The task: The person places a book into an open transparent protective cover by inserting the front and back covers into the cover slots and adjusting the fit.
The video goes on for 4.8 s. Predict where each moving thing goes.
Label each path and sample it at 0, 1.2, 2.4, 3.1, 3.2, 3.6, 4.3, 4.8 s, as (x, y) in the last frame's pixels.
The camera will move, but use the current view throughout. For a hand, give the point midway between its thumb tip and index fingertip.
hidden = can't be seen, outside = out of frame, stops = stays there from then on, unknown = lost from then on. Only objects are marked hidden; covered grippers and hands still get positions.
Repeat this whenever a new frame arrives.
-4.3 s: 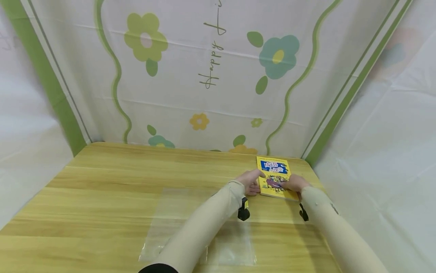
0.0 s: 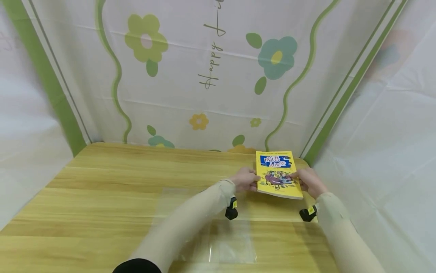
yellow paperback book: (277, 174) (252, 178) (239, 195) (236, 201) (236, 201) (235, 206) (235, 212) (232, 214)
left hand: (262, 178) (234, 181) (219, 199) (217, 207) (217, 207) (216, 214) (215, 213) (213, 212)
right hand: (291, 177) (269, 181) (256, 197) (253, 203) (252, 204) (251, 208) (249, 209) (246, 212)

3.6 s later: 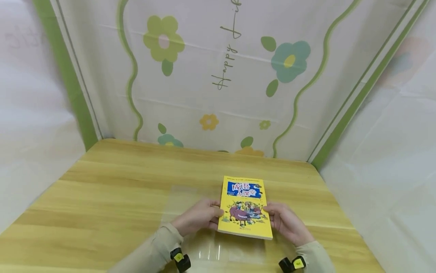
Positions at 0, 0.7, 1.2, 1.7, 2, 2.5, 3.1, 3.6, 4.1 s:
yellow paperback book: (245, 206) (244, 212) (242, 214) (241, 218) (240, 219) (240, 221) stops
left hand: (226, 213) (225, 212) (223, 211) (221, 215) (220, 218) (220, 219) (217, 220) (216, 222) (215, 224)
right hand: (260, 209) (258, 210) (255, 212) (257, 212) (256, 214) (256, 216) stops

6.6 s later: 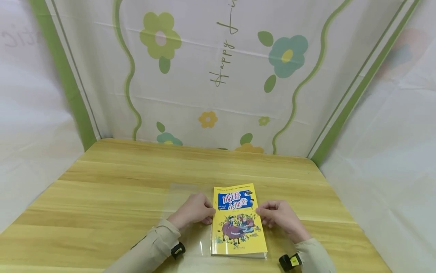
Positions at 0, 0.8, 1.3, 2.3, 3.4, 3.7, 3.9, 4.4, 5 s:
yellow paperback book: (237, 218) (236, 217) (235, 219) (236, 220) (230, 219) stops
transparent plastic book cover: (209, 221) (209, 221) (209, 221) (209, 221) (194, 221) stops
left hand: (214, 218) (215, 219) (214, 222) (205, 216) (187, 219) stops
right hand: (257, 213) (254, 210) (248, 207) (225, 211) (211, 210) (209, 211) (209, 209) (214, 203) (215, 203)

